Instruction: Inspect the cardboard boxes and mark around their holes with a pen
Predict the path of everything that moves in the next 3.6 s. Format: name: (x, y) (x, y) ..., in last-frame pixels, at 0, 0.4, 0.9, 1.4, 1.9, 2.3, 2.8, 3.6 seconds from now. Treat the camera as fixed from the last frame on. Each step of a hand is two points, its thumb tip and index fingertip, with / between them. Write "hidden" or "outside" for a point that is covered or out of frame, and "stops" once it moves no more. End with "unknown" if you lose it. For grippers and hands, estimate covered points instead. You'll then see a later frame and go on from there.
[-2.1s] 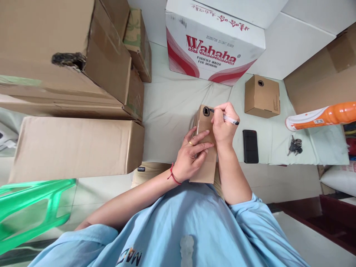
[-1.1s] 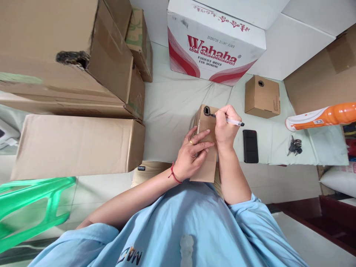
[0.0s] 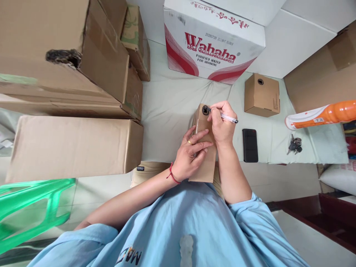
white pen with black tip: (225, 117) (224, 116) (225, 116) (244, 137) (231, 139) stops
black smartphone: (250, 145) (250, 145) (250, 145) (250, 145) (252, 145) (249, 144) (249, 146) (211, 133)
left hand: (204, 148)/(214, 145) (204, 148)/(214, 146) (204, 148)/(214, 146) (204, 148)/(214, 146) (204, 147)/(211, 144) (205, 146)/(211, 143) (205, 147)/(212, 144) (196, 153)/(191, 139)
right hand: (214, 108)/(211, 111) (214, 108)/(211, 111) (217, 107)/(214, 111) (239, 129)/(239, 125) (241, 143)/(249, 133) (238, 148)/(255, 146) (241, 148)/(253, 147) (200, 144)/(222, 130)

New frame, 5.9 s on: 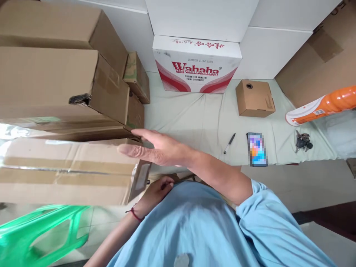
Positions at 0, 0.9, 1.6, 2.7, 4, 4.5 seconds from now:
white pen with black tip: (229, 143) (229, 143) (229, 143) (229, 145) (230, 149) (256, 126)
flat square brown box with round logo: (255, 98) hidden (250, 105) (205, 146) stops
long taped cardboard carton: (72, 172) (86, 160) stops
left hand: (175, 181)/(174, 181) (178, 164)/(182, 169) (182, 160)/(185, 164) (193, 161)/(185, 143) (201, 166)/(204, 157) (208, 158)/(211, 147)

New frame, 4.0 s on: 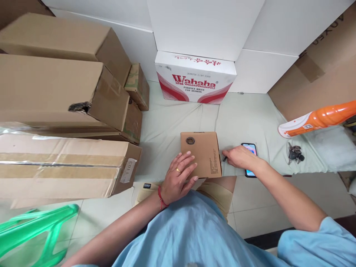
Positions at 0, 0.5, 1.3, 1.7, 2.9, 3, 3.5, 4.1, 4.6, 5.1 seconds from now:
white pen with black tip: (225, 158) (248, 138) (205, 142) (237, 148) (244, 157) (244, 158) (254, 161) (245, 170) (235, 180) (251, 171)
flat square brown box with round logo: (201, 154) (200, 154) (199, 152) (200, 154) (212, 162) (211, 163) (214, 154) (204, 153) (191, 158) (198, 156)
left hand: (195, 176)/(198, 166) (202, 167)/(205, 157) (202, 167)/(204, 159) (181, 163)/(182, 156) (196, 181)/(212, 174) (201, 180)/(210, 170) (189, 160)/(186, 147) (175, 151)/(179, 151) (158, 152)/(160, 153) (171, 163)/(169, 156)
right hand: (231, 157)/(227, 158) (232, 131)/(235, 136) (195, 137)/(195, 138) (229, 141)/(228, 144) unknown

